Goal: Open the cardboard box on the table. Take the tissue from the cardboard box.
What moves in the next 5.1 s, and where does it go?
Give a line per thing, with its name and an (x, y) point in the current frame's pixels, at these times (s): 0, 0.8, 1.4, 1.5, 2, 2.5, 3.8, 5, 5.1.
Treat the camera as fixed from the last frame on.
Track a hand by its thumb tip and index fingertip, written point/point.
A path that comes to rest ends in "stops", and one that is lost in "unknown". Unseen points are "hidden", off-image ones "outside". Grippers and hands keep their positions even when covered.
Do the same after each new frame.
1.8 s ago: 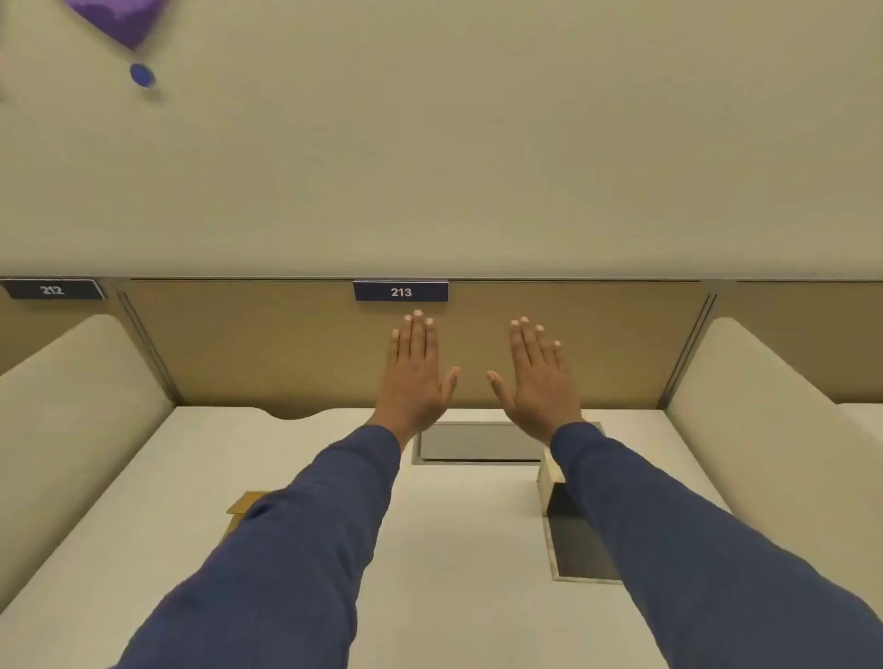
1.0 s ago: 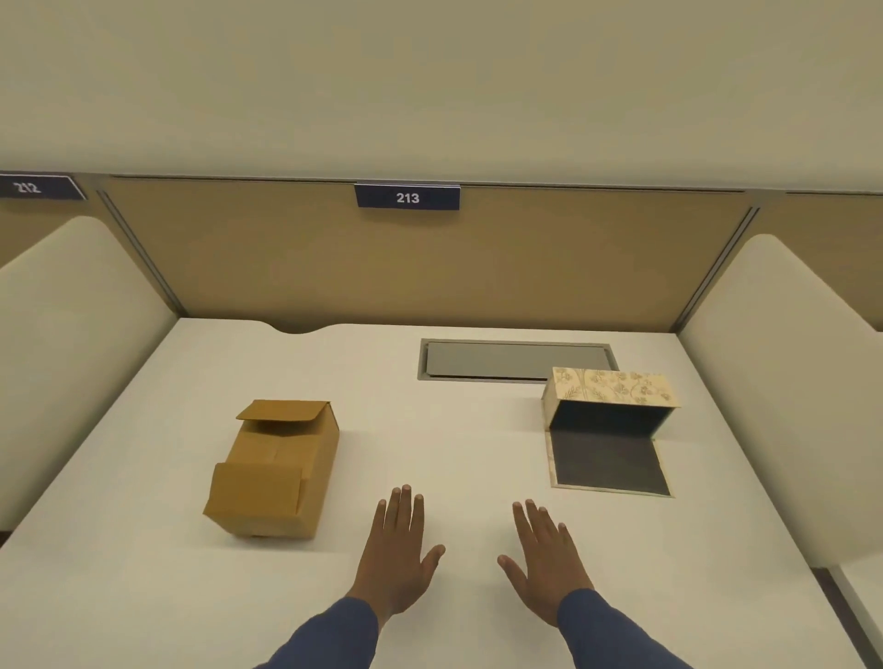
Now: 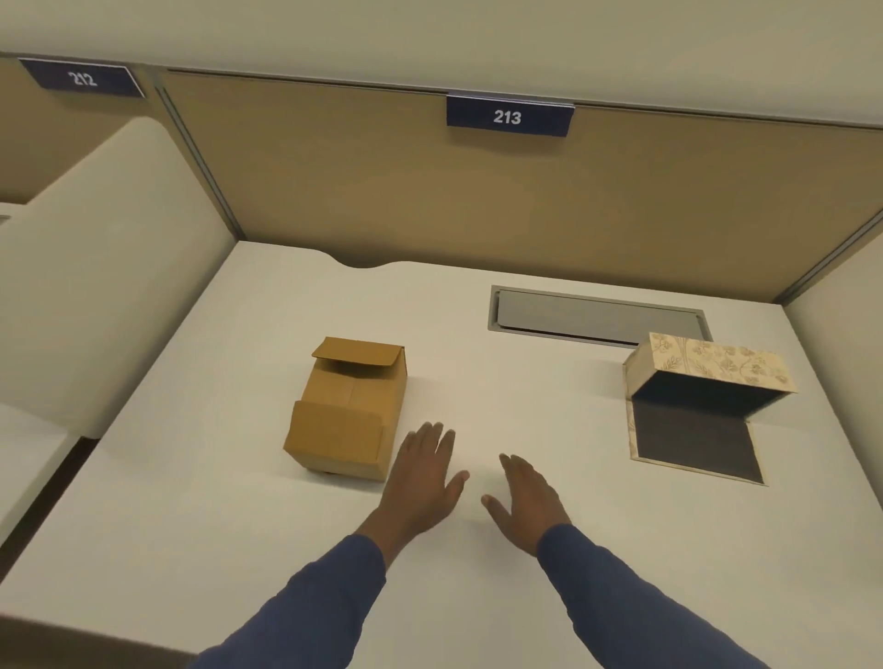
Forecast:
brown cardboard box: (348, 410) (356, 410) (350, 422) (350, 414) (339, 429) (349, 430) (358, 426) (325, 413) (325, 413)
stack of white tissues: hidden hidden hidden hidden (310, 385) (310, 385) (355, 394) (396, 323) (457, 349)
left hand: (464, 468)/(449, 429) (337, 412)/(312, 392) (330, 446)/(306, 395) (330, 437)/(307, 400) (262, 424)/(231, 404) (316, 444)/(275, 424) (387, 435)/(354, 428) (388, 405)/(404, 394) (426, 422)/(436, 409)
right hand: (487, 492)/(505, 452) (336, 445)/(352, 459) (364, 397)/(369, 359) (370, 381)/(378, 340) (344, 422)/(342, 395) (362, 386)/(394, 388) (375, 482)/(394, 383) (497, 360)/(470, 391) (532, 358)/(478, 382)

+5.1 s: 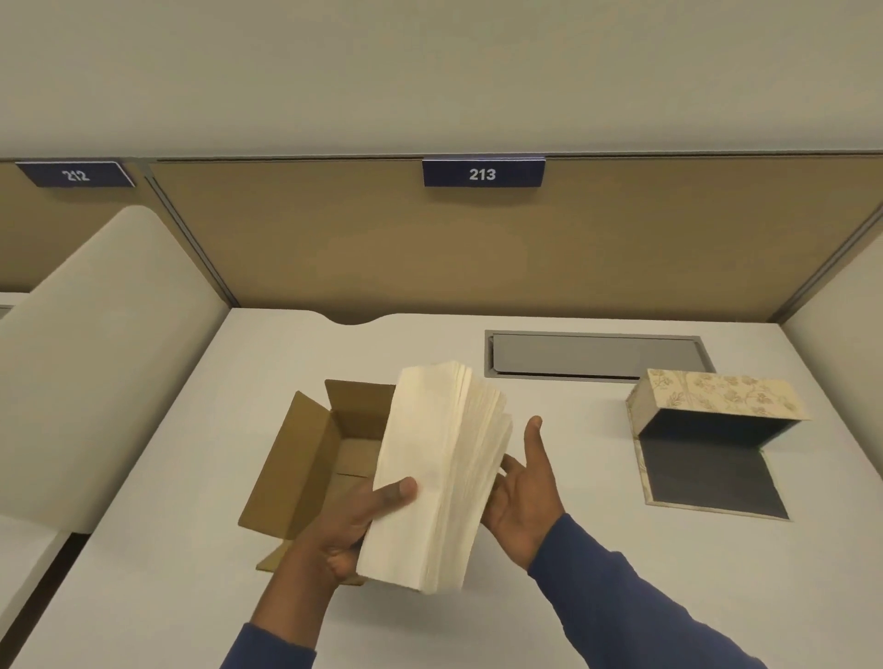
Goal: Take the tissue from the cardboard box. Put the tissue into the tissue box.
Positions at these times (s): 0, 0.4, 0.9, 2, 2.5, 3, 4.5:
stack of white tissues: (433, 476) (641, 546) (704, 537) (665, 537) (669, 535) (668, 536) (788, 450)
left hand: (422, 509)/(435, 483) (581, 535)/(559, 530) (586, 578)/(584, 515) (565, 585)/(568, 530) (567, 584)/(567, 528) (563, 583)/(560, 527) (663, 473)/(646, 468)
right hand: (530, 420)/(478, 444) (616, 484)/(611, 473) (690, 576)/(673, 514) (670, 593)/(646, 536) (675, 598)/(647, 530) (667, 598)/(649, 533) (777, 470)/(762, 462)

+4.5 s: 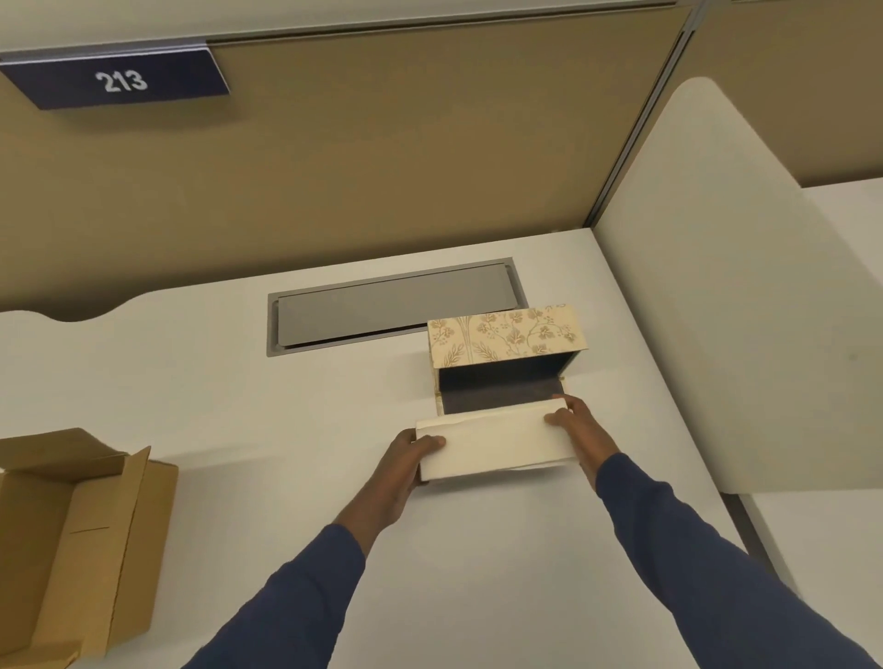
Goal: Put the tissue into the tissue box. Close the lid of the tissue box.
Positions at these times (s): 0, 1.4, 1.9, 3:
stack of white tissues: (495, 440) (512, 410) (510, 409) hidden
floral tissue box: (504, 359) (509, 363) (510, 362) (515, 411)
left hand: (442, 442)/(436, 433) (456, 336)/(424, 305) (440, 345)/(439, 322) (458, 463)/(461, 447)
right hand: (548, 415)/(548, 399) (509, 458)/(504, 418) (515, 450)/(505, 417) (566, 439)/(586, 408)

